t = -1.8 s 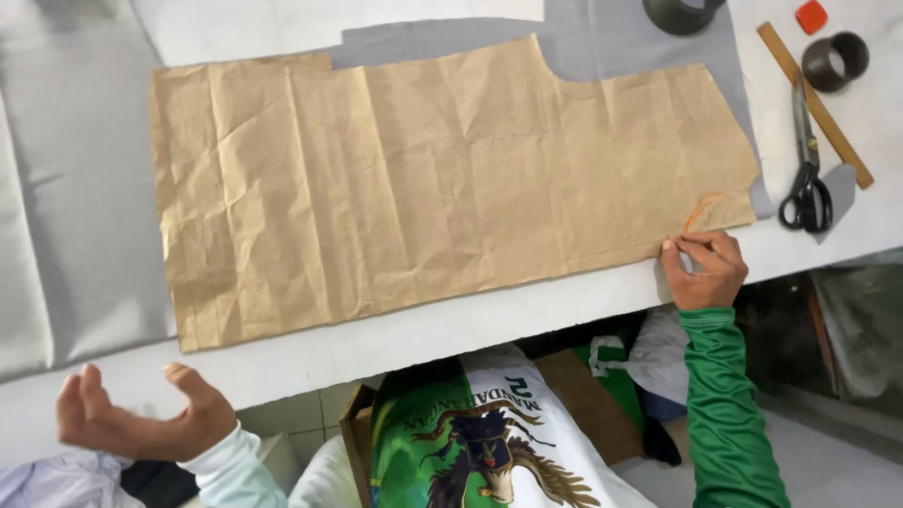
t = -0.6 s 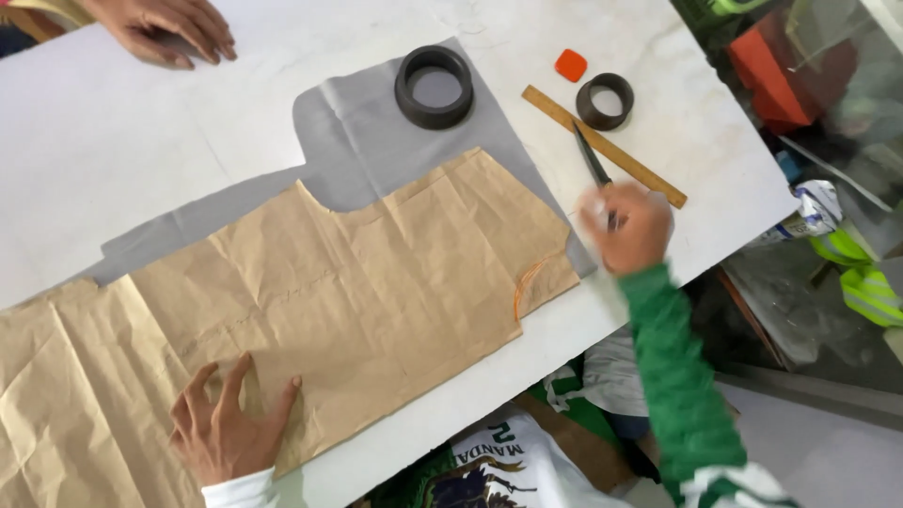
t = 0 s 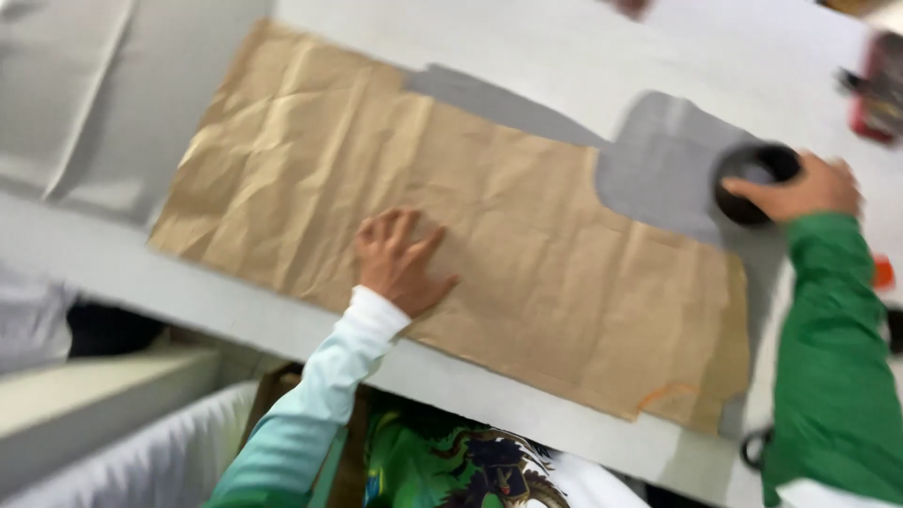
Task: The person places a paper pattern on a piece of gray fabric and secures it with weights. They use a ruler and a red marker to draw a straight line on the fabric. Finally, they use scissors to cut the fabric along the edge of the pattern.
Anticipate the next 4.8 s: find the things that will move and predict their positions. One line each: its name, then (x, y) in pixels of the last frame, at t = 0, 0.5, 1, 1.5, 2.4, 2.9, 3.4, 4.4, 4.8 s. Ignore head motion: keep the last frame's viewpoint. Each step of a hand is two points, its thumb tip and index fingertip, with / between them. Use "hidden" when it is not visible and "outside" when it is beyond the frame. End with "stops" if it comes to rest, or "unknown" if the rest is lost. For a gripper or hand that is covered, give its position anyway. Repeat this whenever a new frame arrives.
large black ring weight: (756, 182) (583, 95) (305, 155) (290, 160) stops
small black ring weight: (895, 330) (895, 330) (895, 330) (895, 330) (895, 330) (858, 326) (772, 313) (543, 277) (542, 279)
left hand: (456, 280)/(444, 231) (452, 278)/(442, 236) (447, 273)/(440, 237) (448, 276)/(437, 238) (451, 283)/(438, 236) (452, 288)/(441, 243) (459, 281)/(446, 236) (450, 285)/(443, 236) (493, 299)/(486, 269)
right hand: (729, 183)/(788, 173) (537, 134)/(556, 55) (295, 197)/(290, 115) (274, 199)/(271, 115) (863, 347)/(881, 350) (841, 302)/(867, 327) unknown

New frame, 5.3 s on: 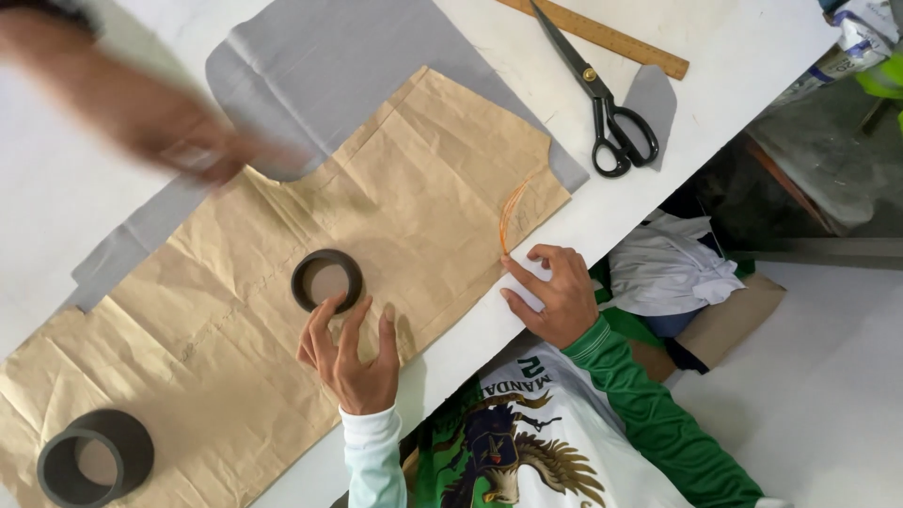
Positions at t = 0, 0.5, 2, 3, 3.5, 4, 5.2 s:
left hand: (384, 304)/(370, 300) (407, 299)/(398, 294) (532, 160)/(520, 131) (563, 185)/(521, 123) (558, 189)/(518, 126) (561, 191)/(521, 122) (482, 222)/(450, 209)
right hand: (503, 286)/(504, 257) (509, 284)/(510, 257) (581, 194)/(573, 173) (570, 197)/(575, 172) (549, 167)/(535, 160) (529, 98)/(532, 112) (555, 150)/(550, 143)

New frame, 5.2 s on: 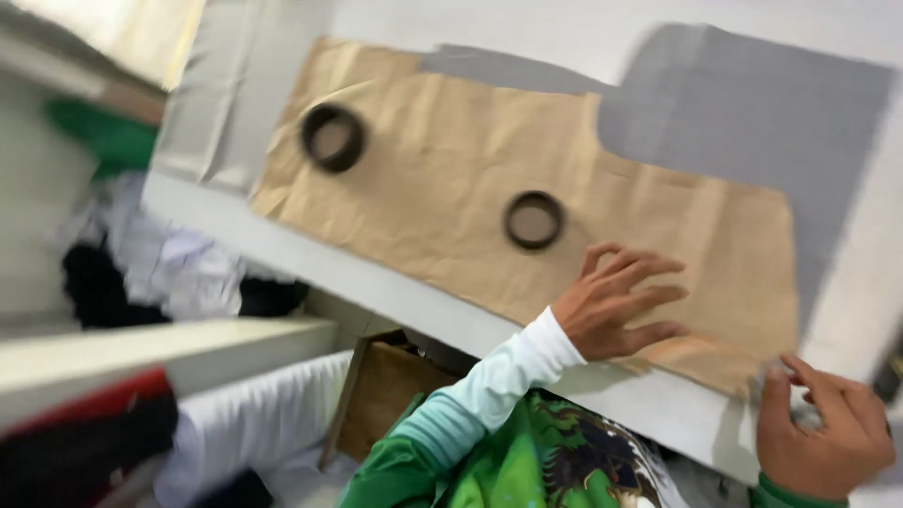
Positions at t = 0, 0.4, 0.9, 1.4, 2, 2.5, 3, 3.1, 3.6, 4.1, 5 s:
large black ring weight: (332, 137) (332, 137) (332, 137) (332, 137) (332, 137) (329, 133) (606, 46) (639, 46) (660, 60) (675, 60) (675, 60)
small black ring weight: (533, 220) (533, 220) (524, 220) (693, 143) (742, 135) stops
left hand: (682, 328)/(678, 294) (311, 218)/(309, 216) (345, 204)/(334, 189) (420, 255)/(415, 194) (433, 263)/(438, 209) (433, 260)/(439, 239) (430, 262)/(432, 204) (431, 262)/(433, 203) (424, 261)/(433, 203) (429, 260)/(427, 206) (392, 199)/(359, 140)
right hand: (786, 362)/(791, 354) (600, 259)/(620, 232) (482, 222)/(556, 187) (640, 139)/(704, 119) (369, 143)/(384, 88) (309, 161)/(332, 91) (545, 57)/(633, 7) (580, 53)/(670, 13) (601, 66)/(686, 25) (566, 167)/(603, 131) (564, 171)/(600, 130)

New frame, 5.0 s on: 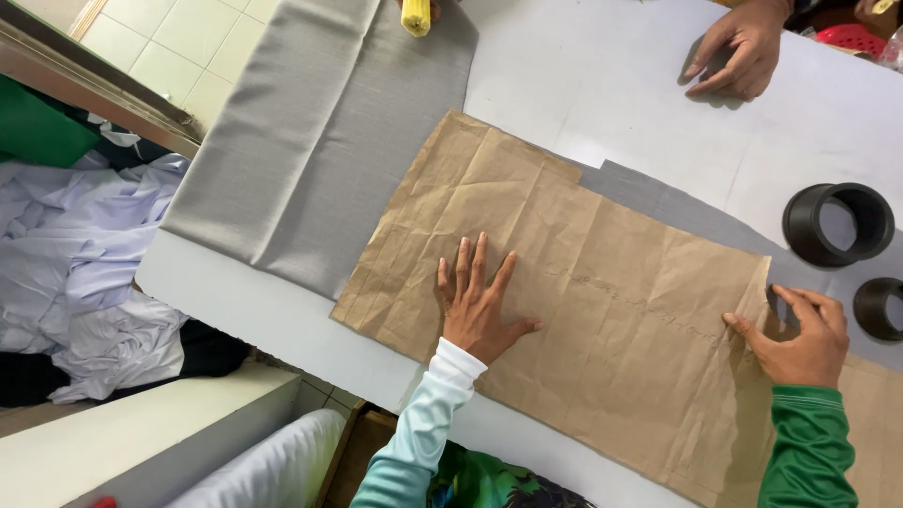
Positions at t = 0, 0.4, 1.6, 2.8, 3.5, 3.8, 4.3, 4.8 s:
brown paper pattern: (638, 332) (637, 331) (642, 333) (637, 335) (645, 324) (677, 330) (674, 335) (666, 334)
left hand: (543, 327)/(515, 254) (542, 326)/(513, 252) (543, 324)/(514, 252) (544, 327)/(516, 254) (552, 329)/(527, 254) (575, 338)/(540, 261) (571, 339)/(532, 264) (569, 342)/(534, 265)
right hand: (731, 318)/(779, 286) (728, 320)/(780, 286) (804, 291)/(740, 316) (738, 318)/(795, 291) (707, 369)/(743, 344) (715, 381)/(749, 357) outside outside

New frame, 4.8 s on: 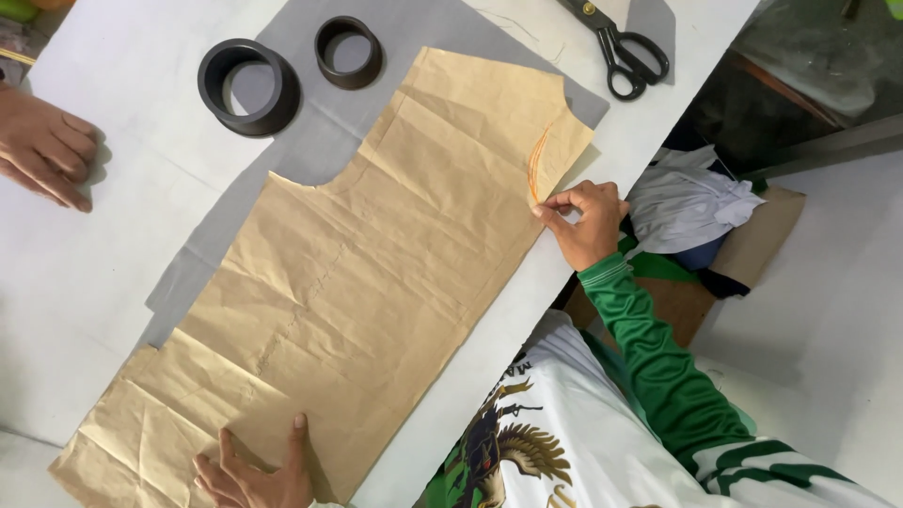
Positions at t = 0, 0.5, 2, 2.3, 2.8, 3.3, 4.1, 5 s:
large black ring weight: (248, 86) (248, 86) (248, 86) (248, 86) (238, 71) (228, 54) (210, 437) (236, 436)
left hand: (301, 418)/(220, 435) (303, 420)/(223, 433) (303, 424)/(226, 434) (309, 420)/(231, 433) (307, 414)/(229, 432) (307, 416)/(229, 431) (308, 419)/(157, 500) (291, 464)/outside

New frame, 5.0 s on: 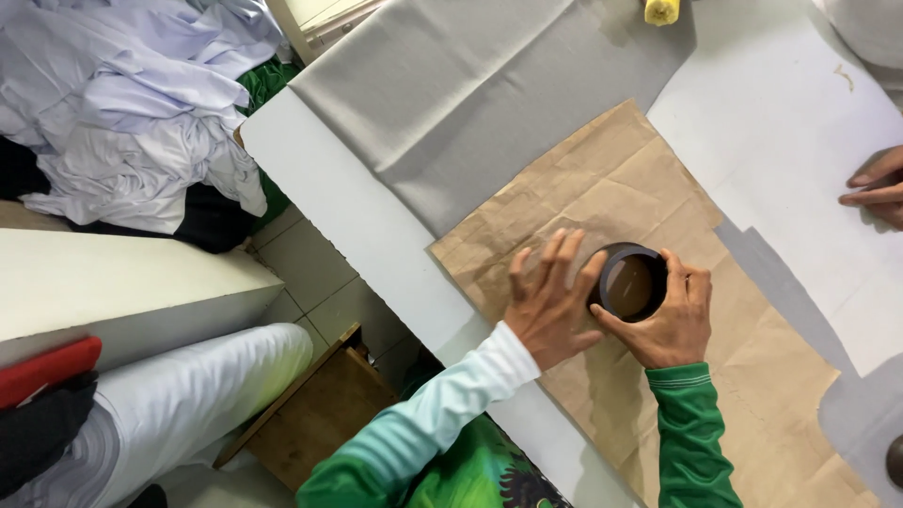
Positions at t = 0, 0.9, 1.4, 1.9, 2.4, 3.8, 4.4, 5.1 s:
brown paper pattern: (691, 370) (691, 370) (691, 370) (691, 370) (691, 370) (735, 436) (730, 430) (733, 425)
left hand: (596, 337)/(599, 257) (530, 323)/(513, 273) (529, 322)/(510, 272) (524, 318)/(502, 269) (518, 327)/(493, 272) outside outside outside
right hand: (595, 313)/(668, 250) (590, 305)/(665, 250) (614, 342)/(693, 308) (630, 424)/(690, 418) (639, 428)/(695, 421) outside outside outside

